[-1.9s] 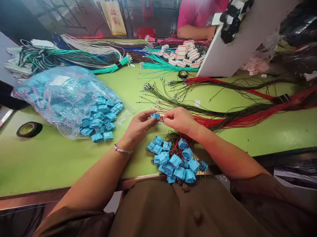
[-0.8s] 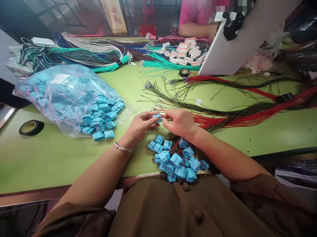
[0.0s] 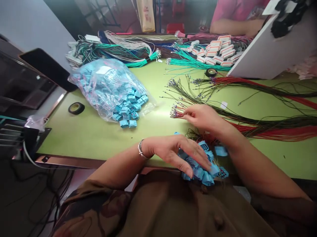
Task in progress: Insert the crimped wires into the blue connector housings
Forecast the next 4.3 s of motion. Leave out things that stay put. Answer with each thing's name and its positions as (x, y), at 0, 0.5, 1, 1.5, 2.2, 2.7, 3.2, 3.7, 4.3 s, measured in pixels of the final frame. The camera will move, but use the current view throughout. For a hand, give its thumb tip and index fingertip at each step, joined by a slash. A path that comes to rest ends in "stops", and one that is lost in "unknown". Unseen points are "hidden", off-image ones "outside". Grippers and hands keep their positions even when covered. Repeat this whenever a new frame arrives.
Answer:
blue connector housing: hidden hidden (162, 105) (175, 111) (177, 114) (176, 114) (181, 117) (180, 119) (179, 113)
red crimped wire: hidden hidden (184, 111) (183, 112) (183, 115) (182, 115) (183, 117) (190, 121) (190, 116)
dark crimped wire: hidden hidden hidden hidden hidden hidden hidden (169, 95) (182, 101)
left hand: (193, 177)/(206, 166) (137, 110)/(138, 109) (167, 109)/(164, 104) (175, 110)/(178, 107) (176, 110)/(180, 109) (177, 109)/(178, 110) (182, 114)/(179, 115) (183, 116)/(181, 116) (179, 111)/(181, 109)
right hand: (187, 115)/(185, 116) (183, 118)/(182, 117) (186, 112)/(185, 113) (187, 114)/(185, 116) (188, 117)/(183, 118) (187, 117)/(187, 119) (183, 120)/(183, 122) (173, 97)/(170, 97) (184, 101)/(181, 102)

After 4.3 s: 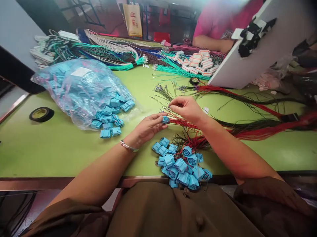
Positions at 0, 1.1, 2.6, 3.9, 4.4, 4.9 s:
blue connector housing: (116, 131) (116, 131) (117, 131) (162, 118) (165, 121) (165, 123)
dark crimped wire: (168, 107) (171, 123) hidden hidden hidden hidden
left hand: (165, 118)/(167, 115) (168, 120)/(166, 120) (119, 134)/(121, 125) (161, 117)/(162, 112) (163, 120)/(163, 115) (166, 121)/(164, 118)
right hand: (170, 108)/(167, 109) (171, 122)/(170, 124) (168, 123)/(166, 122) (171, 122)/(171, 124) (172, 121)/(169, 124) (170, 125)/(168, 127)

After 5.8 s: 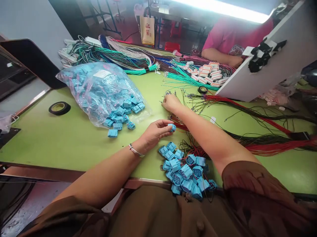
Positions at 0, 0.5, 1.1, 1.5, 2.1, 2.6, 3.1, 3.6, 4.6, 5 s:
blue connector housing: (172, 128) (173, 126) (174, 127) (175, 128) (178, 131) hidden hidden hidden hidden hidden
blue connector housing: (131, 125) (131, 125) (131, 125) (131, 125) (131, 125) (131, 125) (129, 125) (147, 118) (177, 123) (178, 125)
dark crimped wire: (162, 102) (181, 118) (179, 128) (178, 129) (180, 131) hidden hidden hidden hidden hidden
red crimped wire: hidden hidden hidden hidden hidden hidden (174, 121) (180, 121) (182, 124) (181, 126)
left hand: (174, 127)/(173, 123) (173, 125)/(174, 121) (174, 126)/(174, 123) (178, 129)/(175, 125) (180, 133)/(178, 128) (213, 201)/(228, 191) (134, 127)/(132, 123) (153, 121)/(150, 109) (177, 122)/(178, 119) (178, 124)/(178, 120)
right hand: (164, 104)/(164, 105) (183, 118)/(182, 118) (183, 127)/(180, 130) (179, 130)/(178, 133) (179, 133)/(179, 136) (186, 118)/(182, 119) (175, 121)/(175, 122) (183, 122)/(183, 126) (184, 126)/(183, 129) (183, 128)/(181, 131)

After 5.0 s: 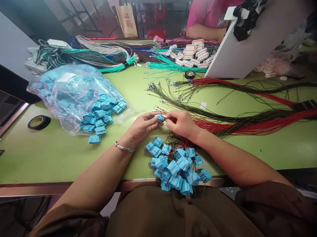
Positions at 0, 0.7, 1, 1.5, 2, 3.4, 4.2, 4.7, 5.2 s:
blue connector housing: hidden hidden hidden hidden hidden hidden hidden (137, 111) (153, 116)
dark crimped wire: hidden hidden (163, 100) (140, 85) (167, 110) (167, 122) hidden hidden hidden
left hand: (160, 117)/(161, 113) (158, 115)/(160, 113) (157, 114)/(158, 113) (157, 116)/(158, 112) (157, 116)/(161, 112) (164, 122)/(164, 119) (120, 109)/(120, 107) (143, 112)/(142, 108) (152, 113)/(156, 108)
right hand: (167, 120)/(167, 124) (169, 110)/(167, 111) (166, 100)/(167, 102) (139, 84)/(142, 90) (171, 111)/(167, 114) (168, 122)/(170, 125) (166, 114)/(168, 116) (164, 112)/(163, 114) (162, 115)/(161, 118)

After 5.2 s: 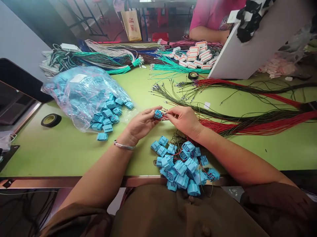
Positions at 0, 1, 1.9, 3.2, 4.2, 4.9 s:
red crimped wire: (165, 115) (165, 115) (168, 117) (171, 118) stops
dark crimped wire: hidden hidden hidden (175, 102) (173, 90) (145, 93)
left hand: (157, 112)/(161, 107) (156, 113)/(159, 108) (164, 118)/(164, 111) (160, 114)/(160, 109) stops
right hand: (166, 114)/(165, 117) (167, 115)/(165, 118) (170, 119)/(169, 122) (177, 101)/(179, 101) (175, 91)/(177, 93) (147, 93)/(146, 98)

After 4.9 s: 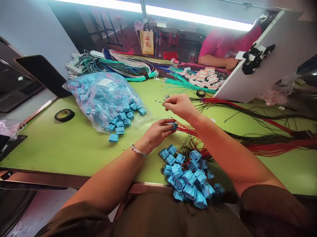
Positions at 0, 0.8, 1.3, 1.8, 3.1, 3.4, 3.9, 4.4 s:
blue connector housing: (142, 111) (142, 111) (142, 111) (142, 111) (143, 109) (151, 113) (169, 122) (170, 125)
dark crimped wire: (163, 104) (179, 127) (180, 129) (181, 128) hidden hidden hidden hidden
left hand: (175, 126)/(174, 121) (173, 127)/(176, 123) (176, 126)/(176, 123) (176, 127)/(176, 124) (145, 115)/(147, 114) (142, 114)/(145, 112) (169, 121)/(170, 117) (170, 123)/(172, 120)
right hand: (165, 104)/(162, 108) (183, 128)/(180, 131) (183, 130)/(182, 132) (183, 129)/(182, 130) (178, 127)/(177, 128) (177, 127)/(175, 127) (178, 126)/(173, 125) (181, 128)/(177, 130)

